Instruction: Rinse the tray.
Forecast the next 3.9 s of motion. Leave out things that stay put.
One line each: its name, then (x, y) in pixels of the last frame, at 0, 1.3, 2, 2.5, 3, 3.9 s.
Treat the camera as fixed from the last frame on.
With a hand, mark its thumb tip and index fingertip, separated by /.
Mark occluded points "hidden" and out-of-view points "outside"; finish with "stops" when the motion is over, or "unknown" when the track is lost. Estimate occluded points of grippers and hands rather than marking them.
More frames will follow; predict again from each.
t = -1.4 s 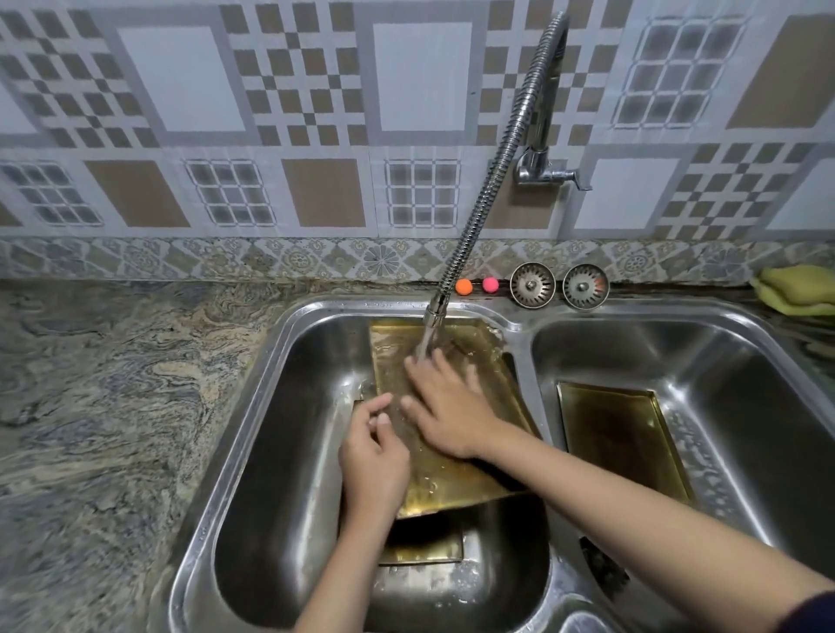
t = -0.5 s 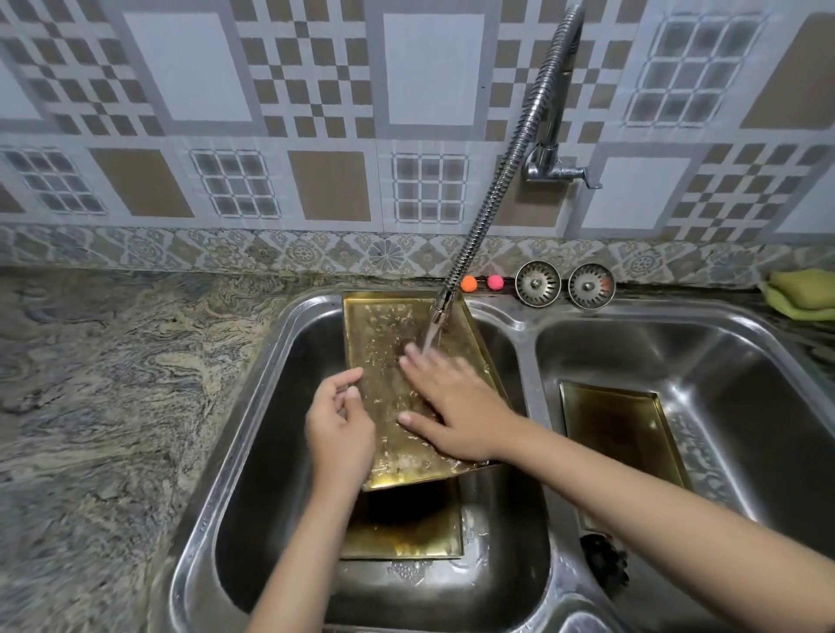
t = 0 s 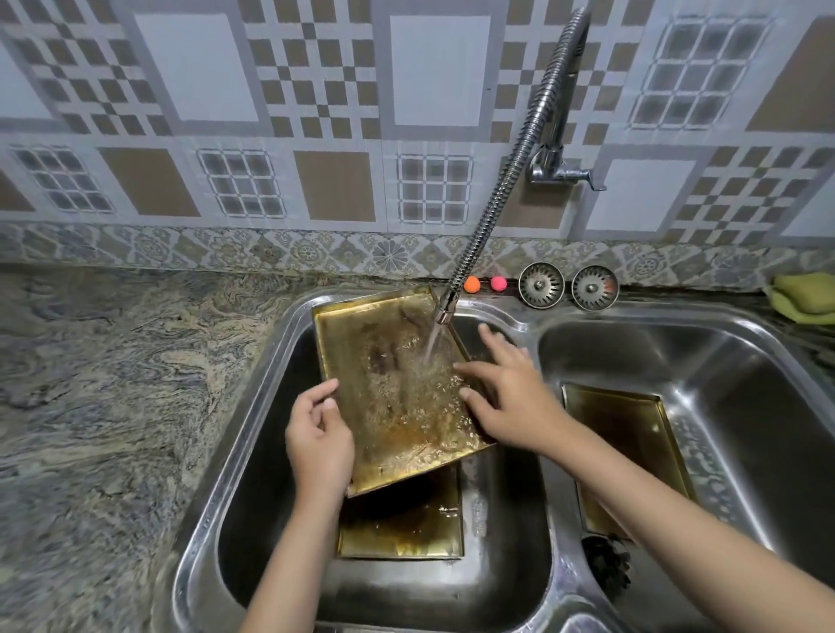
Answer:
stained golden metal tray: (398, 388) (452, 411) (439, 413) (480, 442) (432, 423) (618, 338)
left hand: (327, 399)/(337, 379) (401, 411)/(397, 376) (397, 407)/(399, 377) (415, 426)/(417, 397) (373, 413)/(376, 392) (389, 424)/(400, 421)
right hand: (461, 389)/(452, 363) (459, 360)/(453, 337) (439, 366)/(463, 320) (439, 370)/(446, 330) (469, 432)/(444, 389) (673, 326)/(682, 285)

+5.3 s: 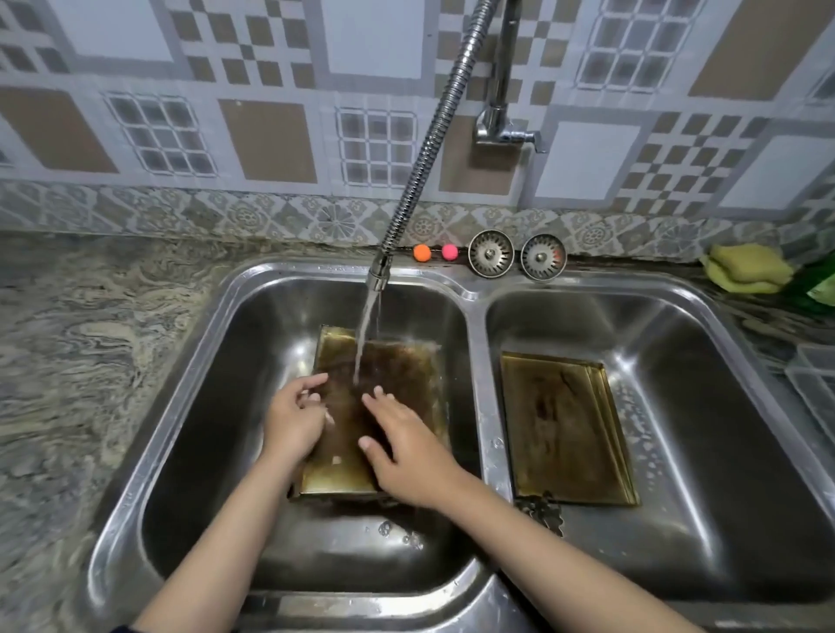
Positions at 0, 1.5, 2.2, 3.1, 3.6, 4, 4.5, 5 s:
golden tray with dark brown center: (372, 415) (371, 378) (329, 388) (338, 383) (360, 336) (380, 369) (366, 389) (382, 378)
left hand: (312, 399)/(328, 375) (332, 373)/(342, 350) (279, 398)/(293, 372) (331, 354)/(330, 325) (334, 361)/(318, 320) (348, 379)/(344, 338) (330, 390)/(327, 349) (324, 382)/(327, 351)
right hand: (362, 436)/(366, 389) (371, 328)/(396, 291) (403, 381)/(394, 366) (342, 408)/(327, 368) (324, 373)/(320, 318) (342, 360)/(344, 311) (359, 393)/(349, 343) (452, 353)/(448, 319)

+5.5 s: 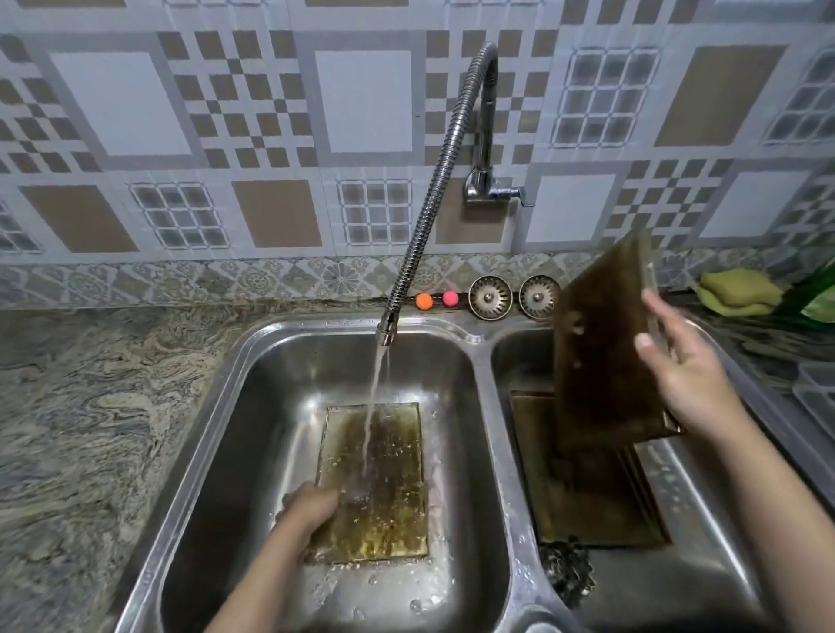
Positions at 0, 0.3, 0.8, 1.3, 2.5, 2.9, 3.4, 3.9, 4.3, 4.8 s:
golden tray with dark brown center: (611, 346) (567, 423) (550, 460) (554, 449) stops
golden tray with orange stains: (372, 480) (372, 480) (373, 477) (361, 458) (410, 410) (379, 403) (342, 424) (383, 441) (359, 433) (403, 420)
left hand: (345, 498)/(333, 510) (335, 510)/(338, 505) (334, 497)/(332, 475) (315, 455)/(327, 430) (336, 417)/(343, 401) (310, 407)/(313, 392) (276, 421)/(284, 409) (325, 431)/(324, 420) (353, 384)/(369, 367) (357, 439)/(347, 400)
right hand: (620, 328)/(637, 285) (556, 435)/(548, 392) (509, 405)/(509, 377) (383, 480)/(388, 437) (344, 423)/(333, 379) (340, 437)/(322, 389) (376, 434)/(363, 406) (417, 422)/(400, 389) (360, 468)/(342, 440) (400, 368)/(398, 325)

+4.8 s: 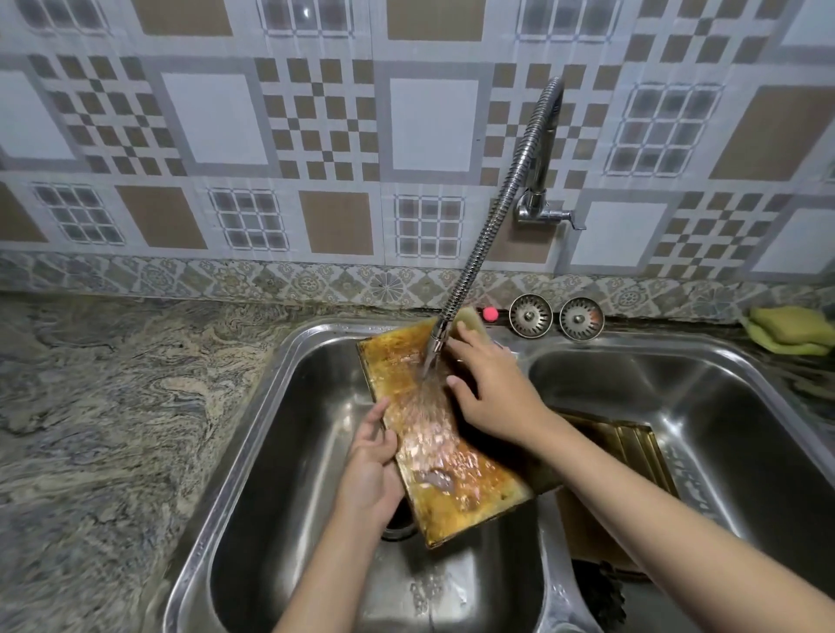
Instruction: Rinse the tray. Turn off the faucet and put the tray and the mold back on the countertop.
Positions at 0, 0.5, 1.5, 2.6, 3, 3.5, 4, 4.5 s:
golden tray with orange stains: (450, 424) (447, 437) (412, 433) (608, 438) (574, 473) stops
left hand: (400, 440)/(394, 401) (395, 427)/(395, 388) (343, 436)/(344, 401) (540, 493)/(556, 452) (541, 487)/(542, 445) (556, 417)/(559, 404) (468, 276)/(503, 259) (464, 277)/(499, 264)
right hand: (447, 375)/(446, 334) (429, 380)/(452, 336) (471, 409)/(479, 365) (629, 455)/(626, 402) (550, 481)/(546, 438) (596, 366)/(584, 334) (589, 237)/(577, 223) (581, 221)/(584, 215)

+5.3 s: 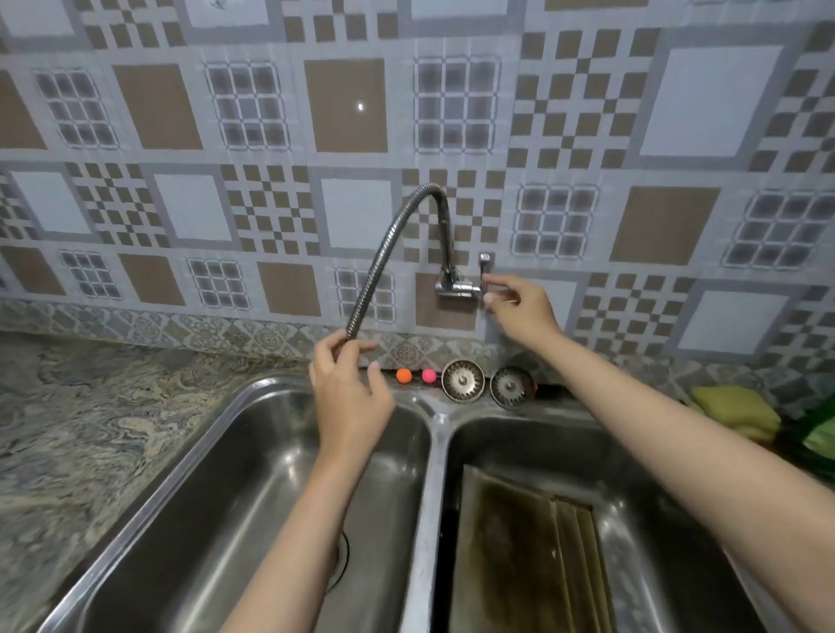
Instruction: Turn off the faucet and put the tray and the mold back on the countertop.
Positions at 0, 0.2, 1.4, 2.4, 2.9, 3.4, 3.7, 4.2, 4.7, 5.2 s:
golden tray with orange stains: (506, 559) (506, 559) (506, 559) (506, 559) (506, 559) (534, 562) (535, 552) (583, 484) (697, 364) (739, 363)
brownish golden metal tray: (590, 564) (590, 564) (590, 564) (590, 564) (590, 564) (641, 543) (648, 511) (767, 473) outside outside
bunch of metal cookie molds: outside outside outside (529, 600) (537, 599) (555, 603) (552, 577) (609, 531) (737, 439) (790, 454)
left hand: (371, 368)/(378, 351) (462, 491)/(463, 494) outside (507, 581)/(528, 571) (514, 569)/(493, 521) (548, 589)/(502, 525) (559, 577)/(528, 519) (596, 538)/(568, 473) (713, 456)/(671, 383) (767, 476)/(717, 392)
right hand: (488, 299)/(481, 279) (504, 457)/(491, 446) outside outside/(530, 601) (580, 592)/(588, 568) (573, 586)/(597, 561) (564, 572)/(587, 532) (605, 545)/(614, 493) (713, 458)/(736, 396) (753, 477)/(783, 412)

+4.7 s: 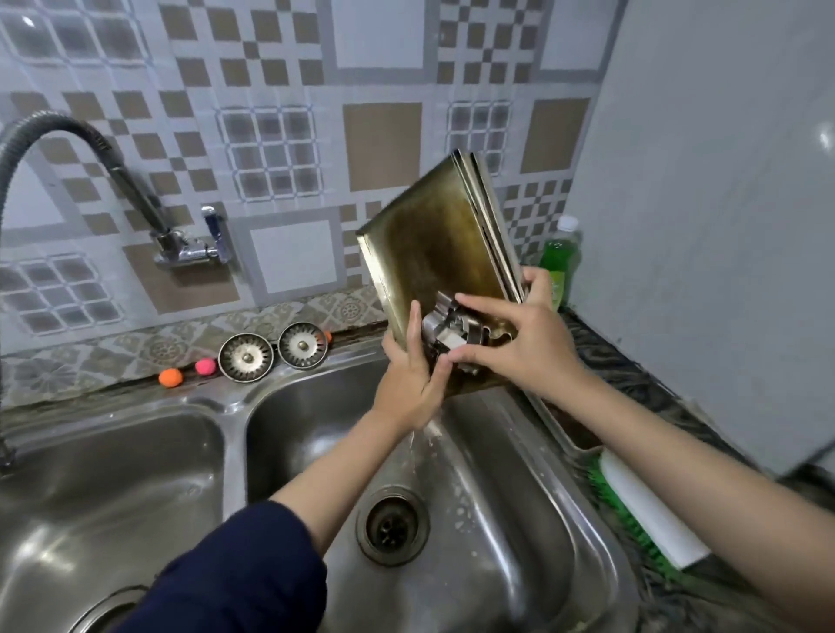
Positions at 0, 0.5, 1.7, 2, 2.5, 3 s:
golden tray with orange stains: (434, 274) (465, 266) (349, 630) outside hidden outside
brownish golden metal tray: (496, 235) (536, 224) hidden hidden hidden hidden
bunch of metal cookie molds: (459, 333) (493, 332) outside hidden hidden outside
left hand: (449, 353)/(412, 299) (486, 354)/(446, 296) outside/(286, 562) unknown
right hand: (448, 355)/(457, 295) (478, 359)/(487, 298) outside/(401, 552) unknown

